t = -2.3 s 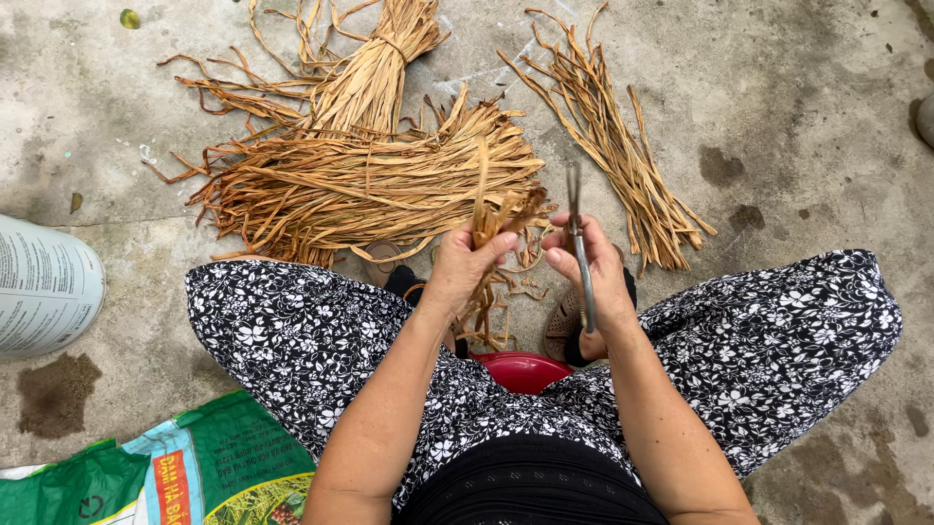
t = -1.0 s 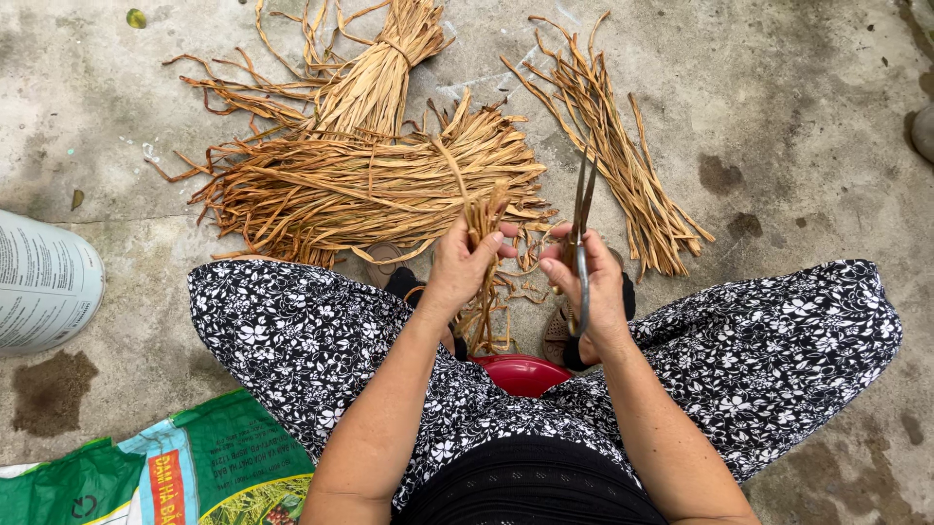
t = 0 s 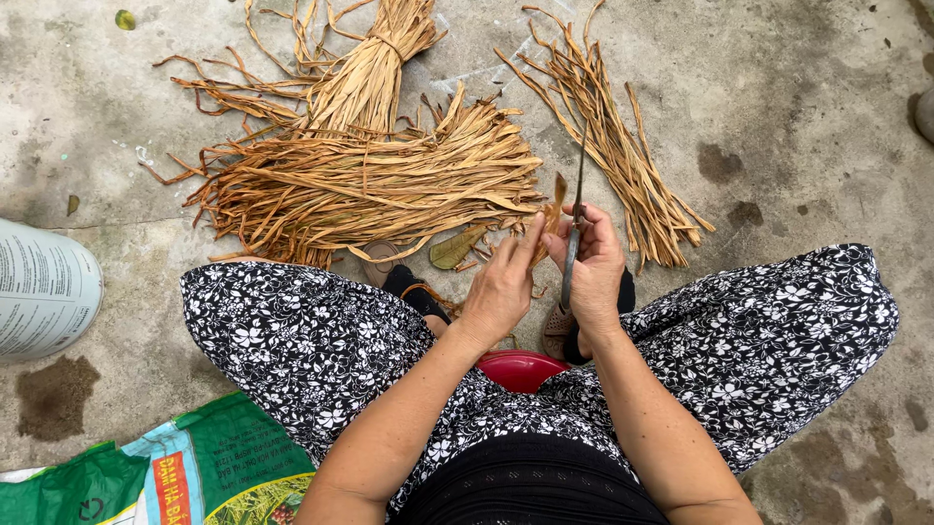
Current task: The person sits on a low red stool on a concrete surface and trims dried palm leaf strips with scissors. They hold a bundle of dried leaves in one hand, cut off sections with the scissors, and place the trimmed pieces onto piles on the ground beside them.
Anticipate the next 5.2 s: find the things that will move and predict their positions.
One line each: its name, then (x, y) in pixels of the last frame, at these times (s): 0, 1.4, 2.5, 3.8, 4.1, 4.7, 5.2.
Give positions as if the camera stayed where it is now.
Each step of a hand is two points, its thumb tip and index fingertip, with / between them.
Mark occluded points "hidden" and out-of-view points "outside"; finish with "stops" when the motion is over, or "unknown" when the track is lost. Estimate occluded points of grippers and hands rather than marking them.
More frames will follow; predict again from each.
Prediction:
metal scissors: (576, 223) (546, 245) (546, 253) (606, 249) (545, 295) (516, 338) (600, 247)
small bunch of dried leaf strips: (528, 255) (461, 254) (471, 275) (573, 278) (519, 286) (447, 231) (440, 248)
left hand: (525, 270)/(538, 214) (495, 229)/(492, 215) (515, 265)/(516, 252) (524, 231)/(557, 268) (503, 216)/(522, 228) (419, 139)/(439, 144) (435, 167)/(464, 169)
right hand: (544, 238)/(568, 207) (523, 280)/(541, 228) (529, 293)/(542, 245) (550, 267)/(572, 241) (517, 320)/(526, 283) (516, 353)/(501, 327) (568, 273)/(583, 222)

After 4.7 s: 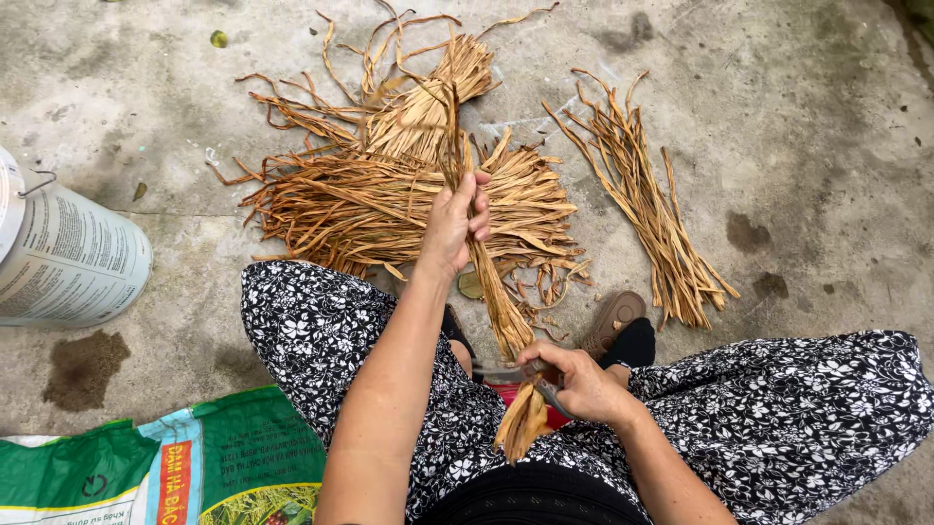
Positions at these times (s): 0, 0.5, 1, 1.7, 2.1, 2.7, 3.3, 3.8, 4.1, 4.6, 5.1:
metal scissors: (534, 376) (627, 297) (580, 295) (582, 301) (588, 306) (547, 319) (564, 300) (572, 290) (587, 287) (508, 318) (553, 287)
small bunch of dried leaf strips: (480, 262) (474, 277) (485, 317) (476, 324) (476, 326) (444, 293) (444, 294) (458, 311) (460, 313) (457, 308) (456, 303)
left hand: (467, 174)/(485, 181) (481, 202)/(506, 207) (536, 259)/(532, 285) (542, 271)/(536, 277) (539, 277)/(536, 287) (469, 231)/(488, 227) (454, 245)/(481, 241) (481, 278)/(506, 285) (488, 276)/(515, 284) (466, 257)/(498, 260) (468, 238)/(500, 247)
right hand: (532, 391)/(520, 363) (593, 319)/(613, 272) (559, 330)/(581, 283) (560, 339)/(580, 289) (567, 330)/(574, 300) (545, 336)/(522, 329) (577, 307)/(542, 310) (604, 309)/(538, 293) (614, 294)/(563, 292) (534, 318)/(483, 325) (552, 291)/(530, 293)

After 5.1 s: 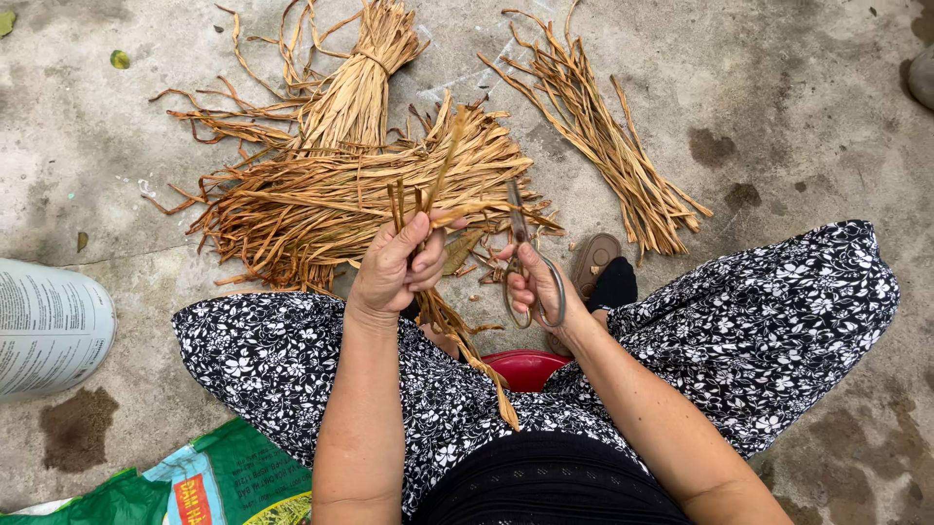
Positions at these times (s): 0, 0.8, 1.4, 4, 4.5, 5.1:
metal scissors: (522, 245) (490, 229) (573, 180) (748, 52) (767, 55) (762, 65)
small bunch of dried leaf strips: (420, 284) (441, 181) (502, 141) hidden hidden hidden
left hand: (417, 216)/(453, 218) (408, 101)/(443, 111) (452, 27)/(482, 34) (265, 17)/outside (418, 227)/(419, 198) (413, 188)/(405, 184)
right hand: (521, 249)/(502, 256) (468, 267)/(478, 222) (563, 222)/(574, 195) (706, 83)/(722, 41) (728, 98)/(743, 65) (721, 95)/(729, 72)

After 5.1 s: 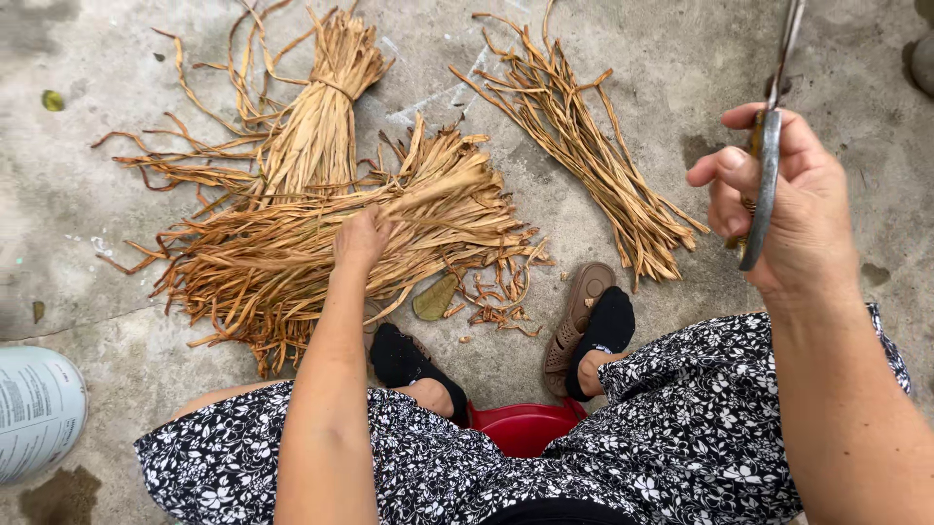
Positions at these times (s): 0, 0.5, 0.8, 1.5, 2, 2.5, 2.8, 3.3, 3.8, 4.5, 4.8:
metal scissors: (769, 120) (539, 205) (528, 236) (503, 291) (499, 294) (543, 276) (534, 286) (538, 279) (537, 279) (540, 283) (548, 270)
bunch of broad dried leaf strips: (382, 214) (471, 226) (507, 253) (470, 282) (442, 287) (406, 296) (424, 296) (428, 303) (423, 302) (415, 309) (414, 308)
left hand: (393, 218)/(383, 213) (485, 236)/(472, 234) (520, 312)/(501, 249) (462, 262)/(464, 228) (432, 254)/(431, 223) (425, 254)/(412, 225) (456, 269)/(444, 235) (445, 269)/(453, 250) (442, 273)/(444, 253) (453, 282)/(453, 268) (449, 277)/(450, 260)
right hand: (723, 153)/(731, 123) (511, 231)/(524, 218) (499, 280)/(508, 243) (488, 331)/(479, 294) (493, 333)/(476, 287) (523, 319)/(517, 259) (518, 326)/(511, 269) (521, 318)/(520, 267) (521, 317)/(523, 259) (527, 326)/(526, 285) (530, 317)/(531, 278)

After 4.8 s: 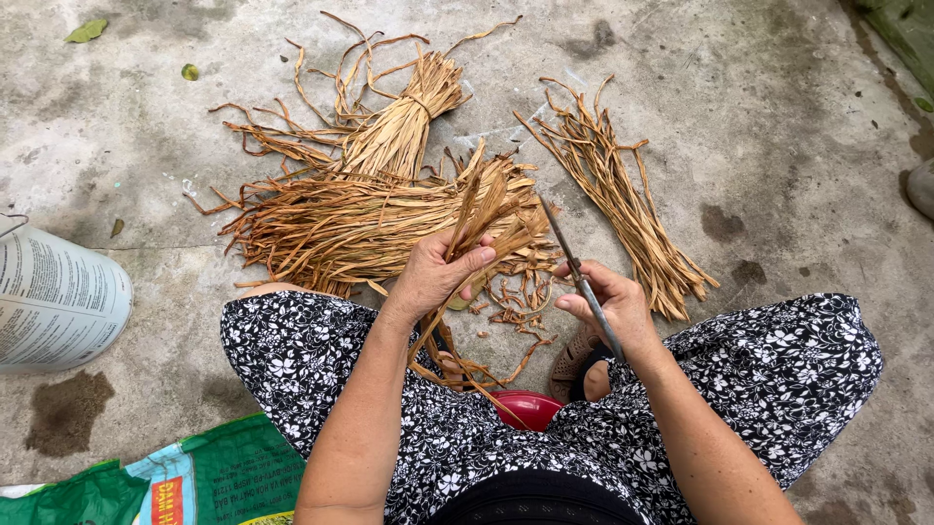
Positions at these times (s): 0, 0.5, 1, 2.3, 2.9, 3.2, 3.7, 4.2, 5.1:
metal scissors: (575, 270) (564, 280) (572, 275) (570, 278) (585, 275) (580, 278) (601, 271) (581, 279) (575, 286)
bunch of broad dried leaf strips: (452, 277) (459, 286) (452, 287) (451, 301) (441, 300) (443, 302) (446, 298) stops
left hand: (490, 254)/(492, 244) (506, 262)/(507, 247) (498, 251)/(506, 239) (511, 273)/(512, 273) (496, 267)/(502, 278) (502, 276)/(507, 282) (497, 268)/(510, 278) (498, 284)/(498, 276) (499, 275)/(502, 273)
right hand: (552, 307)/(558, 277) (542, 311)/(557, 265) (549, 304)/(560, 268) (552, 313)/(564, 275) (561, 313)/(576, 262) (560, 318)/(577, 265) (572, 298)/(582, 267) (563, 311)/(571, 274) (556, 321)/(560, 285)

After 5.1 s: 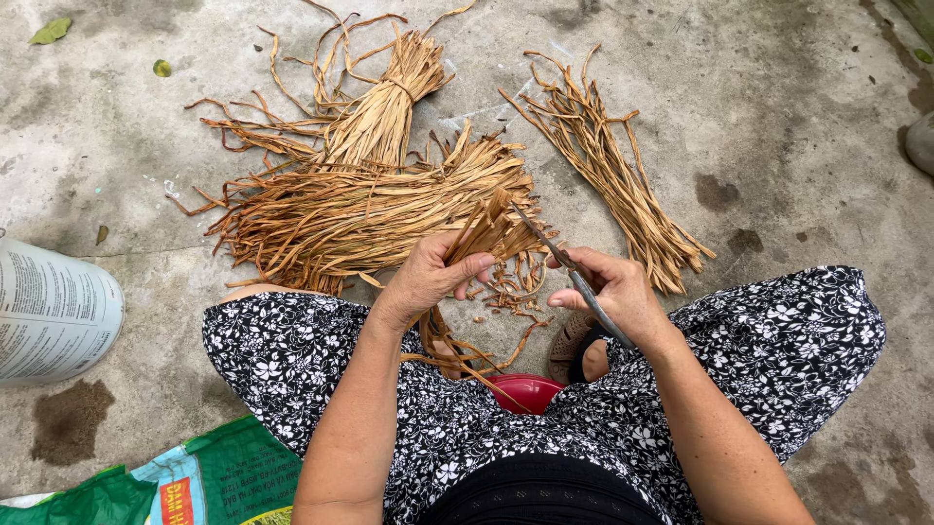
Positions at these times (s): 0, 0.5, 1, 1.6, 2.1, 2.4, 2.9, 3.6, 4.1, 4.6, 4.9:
metal scissors: (568, 265) (580, 254) (579, 246) (541, 246) (670, 216) (546, 301) (504, 337) (585, 247) (570, 254) (602, 241) (611, 238)
bunch of broad dried leaf strips: (441, 281) (438, 281) (449, 286) (504, 240) (622, 228) (520, 283) (461, 255) (422, 254) (441, 266) (431, 272) (431, 274)
left hand: (489, 260)/(493, 257) (490, 262)/(495, 251) (504, 272)/(511, 257) (521, 211)/(527, 199) (519, 233)/(550, 270) (485, 207)/(518, 211) (431, 182)/(448, 164) (428, 201)/(454, 200) (471, 236)/(489, 240) (464, 242)/(477, 250) (472, 248)/(477, 260)
right hand: (549, 303)/(553, 265) (559, 291)/(561, 252) (553, 288)/(562, 240) (503, 295)/(525, 244) (580, 233)/(593, 220) (519, 316)/(520, 296) (503, 352)/(491, 333) (563, 282)/(576, 227) (550, 288)/(553, 251) (576, 266)/(584, 230) (581, 265)/(590, 231)

